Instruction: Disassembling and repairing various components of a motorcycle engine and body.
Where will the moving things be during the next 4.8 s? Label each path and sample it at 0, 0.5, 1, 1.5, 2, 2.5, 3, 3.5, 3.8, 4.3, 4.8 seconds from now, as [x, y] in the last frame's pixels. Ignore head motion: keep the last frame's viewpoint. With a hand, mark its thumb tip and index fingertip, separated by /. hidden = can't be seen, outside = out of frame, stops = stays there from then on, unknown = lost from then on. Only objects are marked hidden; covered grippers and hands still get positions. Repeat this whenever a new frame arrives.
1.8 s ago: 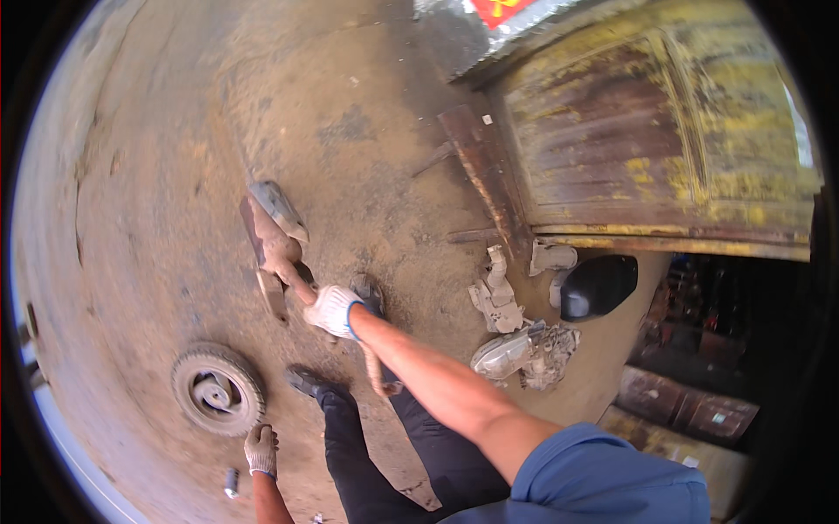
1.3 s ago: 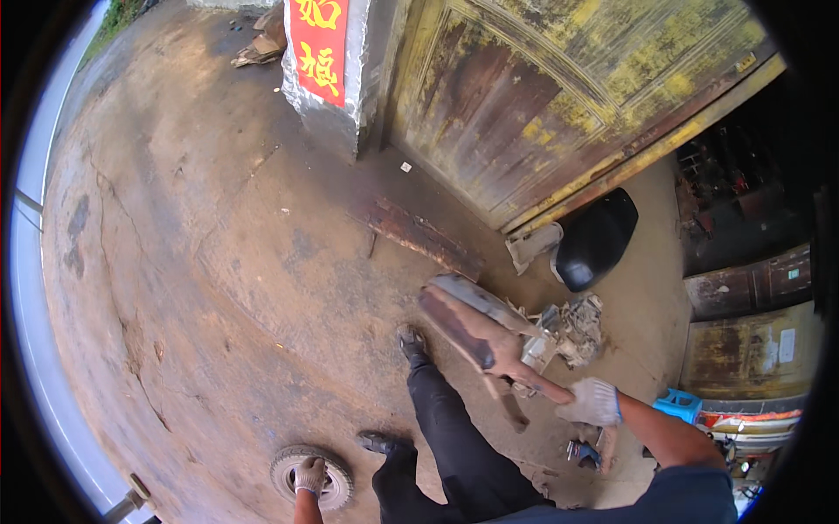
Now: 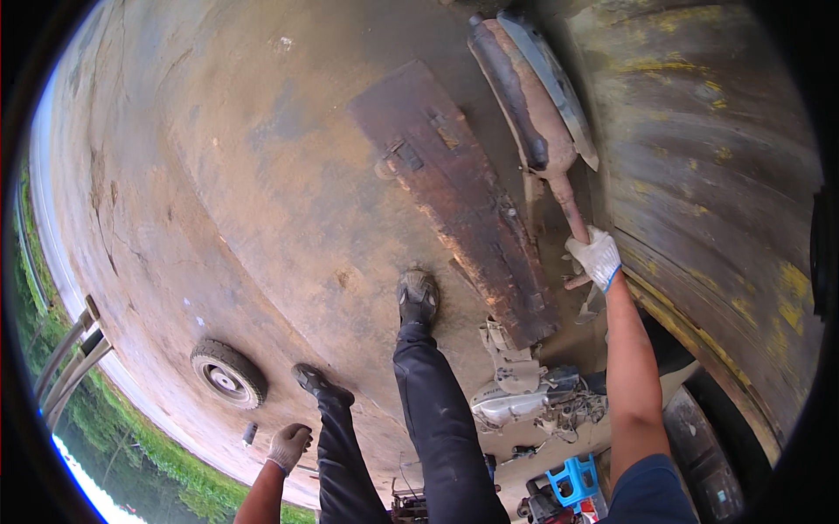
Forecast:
rusty exhaust muffler: [540, 121] hidden hidden hidden [456, 236] [456, 236] hidden hidden hidden hidden hidden
scooter wheel with tire: [229, 373] [229, 373] [227, 372] [222, 365] [319, 270] [341, 249] [337, 260] stops
left hand: [305, 431]/[310, 433] [291, 394]/[295, 394] [246, 371]/[243, 374] [205, 369]/[214, 362] [403, 306]/[372, 280] [385, 306]/[377, 284] [275, 433]/[281, 428] [300, 480]/[310, 474] [289, 502]/[298, 496] [247, 480]/[255, 473] [244, 517]/[245, 511]
right hand: [571, 239]/[575, 244] [624, 223]/[632, 213] [672, 216]/[667, 192] [667, 257]/[668, 278] [648, 313]/[646, 318] [585, 306]/[588, 301] [437, 364]/[478, 331] [116, 377]/[120, 366] [120, 368]/[123, 360] [120, 426]/[119, 426] [142, 442]/[141, 440]

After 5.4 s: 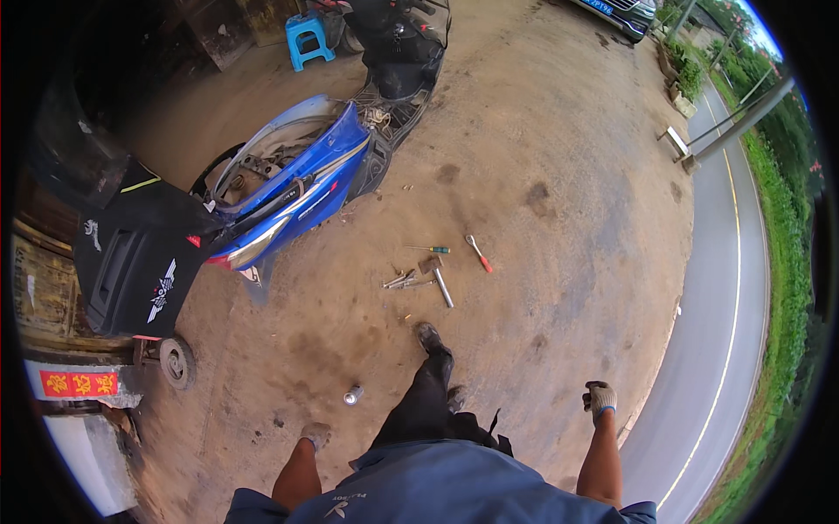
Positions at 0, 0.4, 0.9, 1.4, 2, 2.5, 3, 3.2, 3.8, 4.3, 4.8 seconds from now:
small metal cap nut: hidden [409, 187] [409, 187] [410, 196] [410, 208] [399, 210] [396, 221] [395, 225] [392, 239] [385, 260] [385, 257]
small metal cap nut: hidden [403, 187] [403, 187] [403, 187] [403, 187] hidden hidden hidden hidden [386, 256] [390, 256]
left hand: [330, 425]/[333, 430] [375, 336]/[376, 336] [397, 296]/[396, 294] [380, 287]/[377, 286] [390, 292]/[386, 291] [390, 294]/[386, 294] [393, 294]/[389, 295] [393, 297]/[389, 298] [391, 277]/[383, 271] [387, 263]/[381, 255] [386, 261]/[381, 254]
right hand: [590, 386]/[585, 387] [523, 275]/[528, 281] [429, 195]/[421, 187] [408, 206]/[404, 205] [411, 209]/[410, 205] [400, 212]/[399, 211] [397, 209]/[390, 208] [400, 206]/[396, 205] [392, 241]/[392, 241] [389, 259]/[387, 260] [394, 261]/[387, 256]

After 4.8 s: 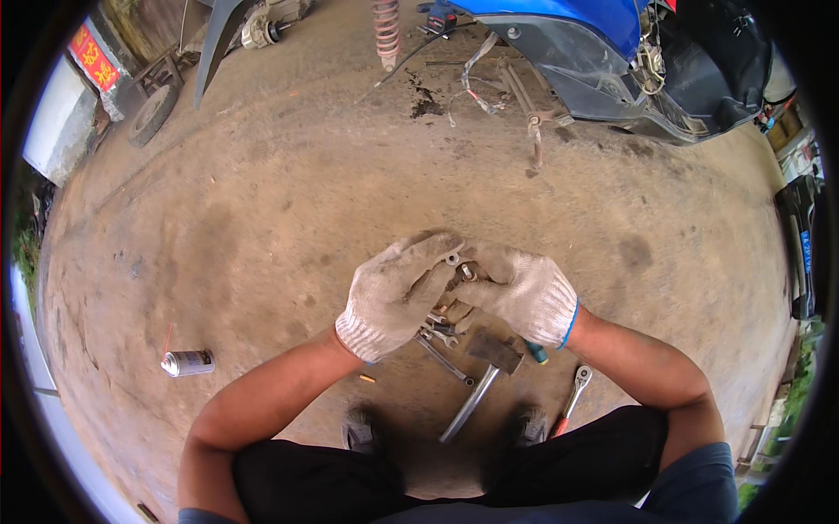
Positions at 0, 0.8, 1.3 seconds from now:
small metal cap nut: [452, 259] [480, 274] [467, 269]
left hand: [443, 269]/[453, 242] [460, 279]/[469, 273] [469, 282]/[475, 259]
right hand: [461, 294]/[459, 262] [471, 296]/[471, 245] [487, 276]/[478, 280]

